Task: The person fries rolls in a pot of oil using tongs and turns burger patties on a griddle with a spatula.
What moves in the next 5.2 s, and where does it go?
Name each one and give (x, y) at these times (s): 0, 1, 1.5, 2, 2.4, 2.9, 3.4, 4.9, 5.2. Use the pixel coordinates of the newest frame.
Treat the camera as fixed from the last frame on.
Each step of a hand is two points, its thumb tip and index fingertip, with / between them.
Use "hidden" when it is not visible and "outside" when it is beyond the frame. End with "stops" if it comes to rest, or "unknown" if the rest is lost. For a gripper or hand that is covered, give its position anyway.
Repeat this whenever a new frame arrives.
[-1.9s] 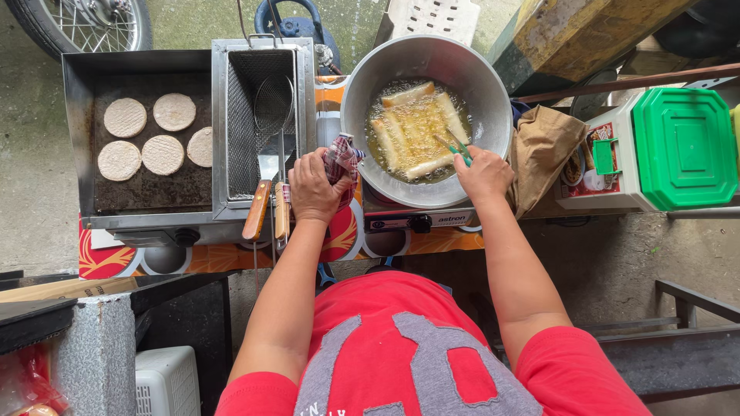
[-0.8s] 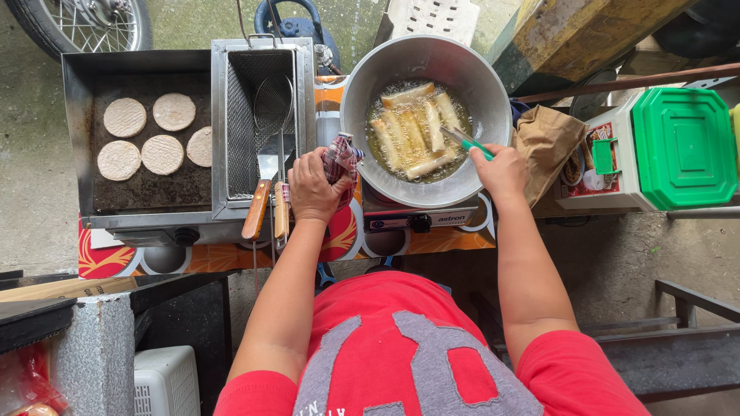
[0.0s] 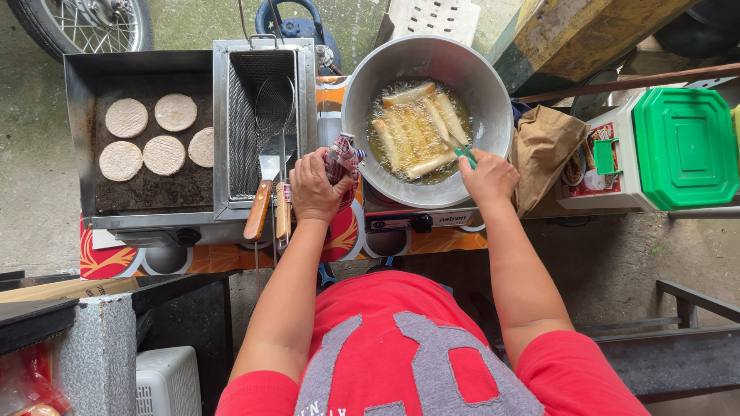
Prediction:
right hand: (463, 158)/(469, 155) (457, 159)/(469, 160) (455, 155)/(468, 159) (474, 155)/(483, 151) (464, 157)/(473, 156) (468, 155)/(474, 153) (463, 162)/(473, 157) (473, 164)/(465, 176) (454, 171)/(461, 166)

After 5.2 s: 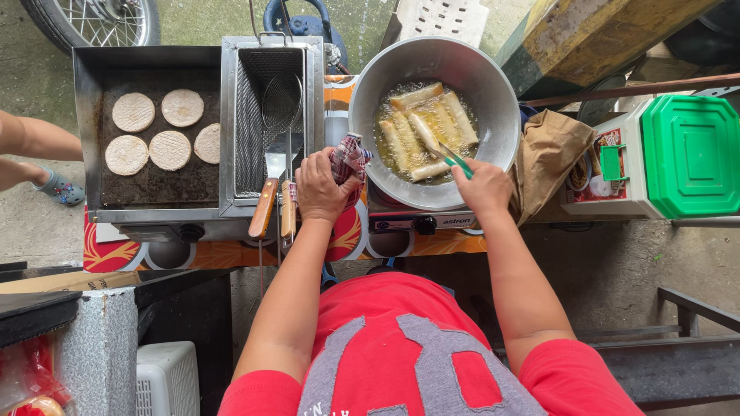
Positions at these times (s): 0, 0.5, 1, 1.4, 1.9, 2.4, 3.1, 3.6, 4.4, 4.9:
green-handled metal tongs: (453, 159) (435, 168) (447, 160) (441, 167) (437, 164) (419, 171) (429, 169) (424, 168) (449, 103) (433, 95)
right hand: (456, 168)/(462, 164) (435, 173)/(445, 172) (464, 163)/(459, 171) (445, 175)/(450, 172) (436, 170)/(444, 164) (425, 177)/(429, 177) (430, 176)/(437, 171) (424, 175)/(433, 169) (456, 118)/(460, 102) (452, 98)/(451, 102)

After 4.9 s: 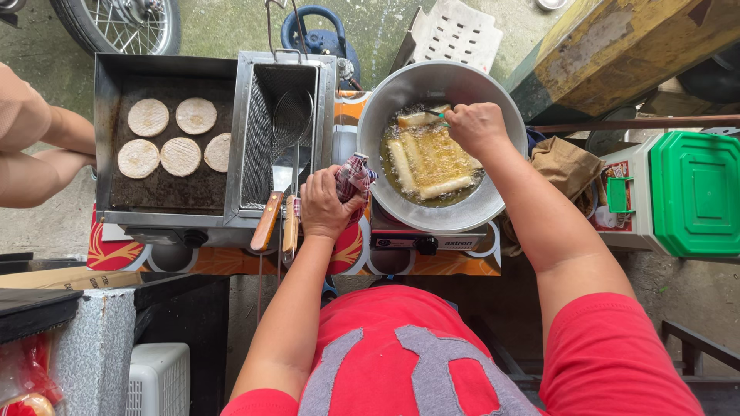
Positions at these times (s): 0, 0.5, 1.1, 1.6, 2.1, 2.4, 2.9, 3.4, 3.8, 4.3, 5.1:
green-handled metal tongs: (437, 116) (446, 121) (444, 116) (441, 112) (441, 114) (443, 110) (445, 105) (447, 109) (432, 161) (451, 152) (485, 179)
right hand: (457, 119)/(456, 123) (459, 133)/(461, 122) (459, 126)/(464, 118) (452, 126)/(452, 116) (453, 127)/(452, 117) (455, 122)/(456, 111) (455, 117)/(462, 108) (447, 122)/(453, 108) (436, 170)/(445, 167) (457, 163)/(466, 155) (495, 186)/(497, 172)

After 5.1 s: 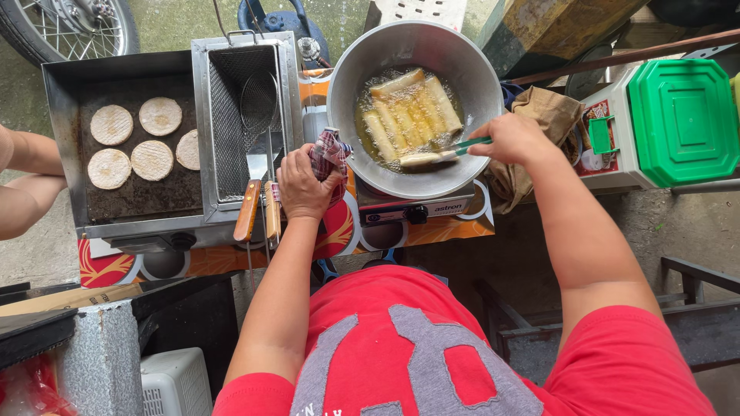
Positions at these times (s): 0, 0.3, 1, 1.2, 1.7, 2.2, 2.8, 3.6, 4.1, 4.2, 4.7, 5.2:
green-handled metal tongs: (461, 147) (470, 127) (451, 144) (455, 135) (457, 123) (463, 125) (470, 124) (449, 136) (454, 135) (454, 130) (462, 131) (457, 138)
right hand: (472, 152)/(473, 138) (479, 136)/(483, 124) (463, 157)/(457, 141) (465, 156)/(461, 136) (457, 131)/(469, 121) (462, 133)/(471, 126) (467, 132)/(476, 124) (449, 143)/(456, 138) (454, 141)/(462, 138) (460, 139)/(467, 136) (466, 140)/(474, 140) (457, 148)/(465, 143)

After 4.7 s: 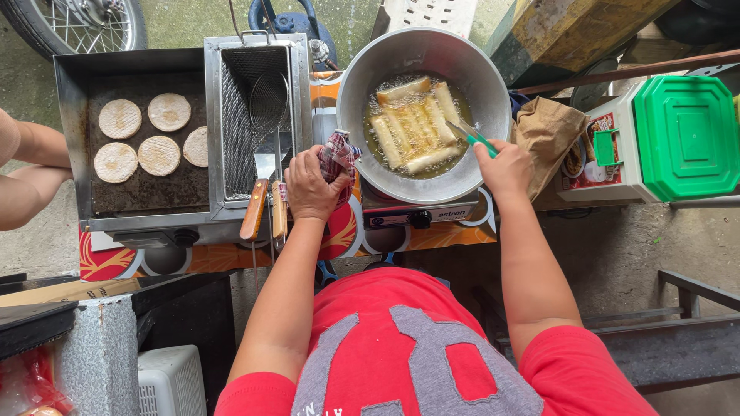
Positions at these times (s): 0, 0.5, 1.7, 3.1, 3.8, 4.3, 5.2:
green-handled metal tongs: (473, 136) (468, 143) (457, 150) (455, 148) (442, 159) (441, 150) (425, 165)
right hand: (477, 145)/(485, 146) (468, 154)/(476, 149) (457, 157)/(466, 152) (461, 155)/(468, 152) (442, 165)/(453, 167) (451, 157)/(459, 156) (425, 172)/(434, 170)

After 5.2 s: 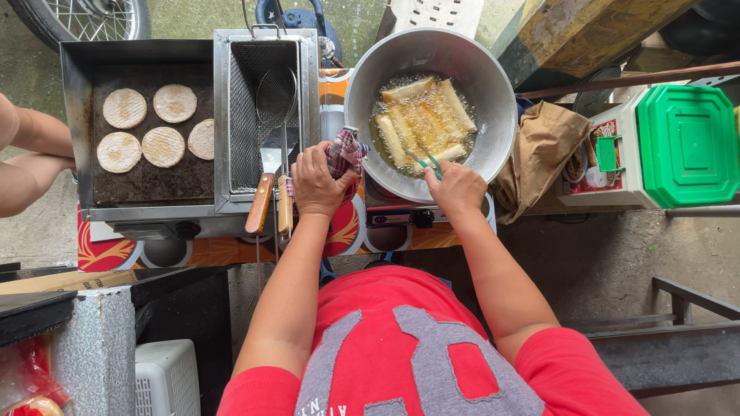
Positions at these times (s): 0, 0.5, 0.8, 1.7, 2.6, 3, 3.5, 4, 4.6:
green-handled metal tongs: (428, 162) (428, 157) (440, 157) (428, 167) (416, 165) (427, 163) (477, 160) (482, 153) (506, 145)
right hand: (428, 168)/(436, 167) (444, 161)/(447, 165) (447, 166)/(455, 166) (439, 169)/(440, 182) (420, 173)/(428, 169) (427, 168)/(436, 166) (482, 168)/(489, 164) (491, 163)/(491, 144) (517, 149)/(520, 145)

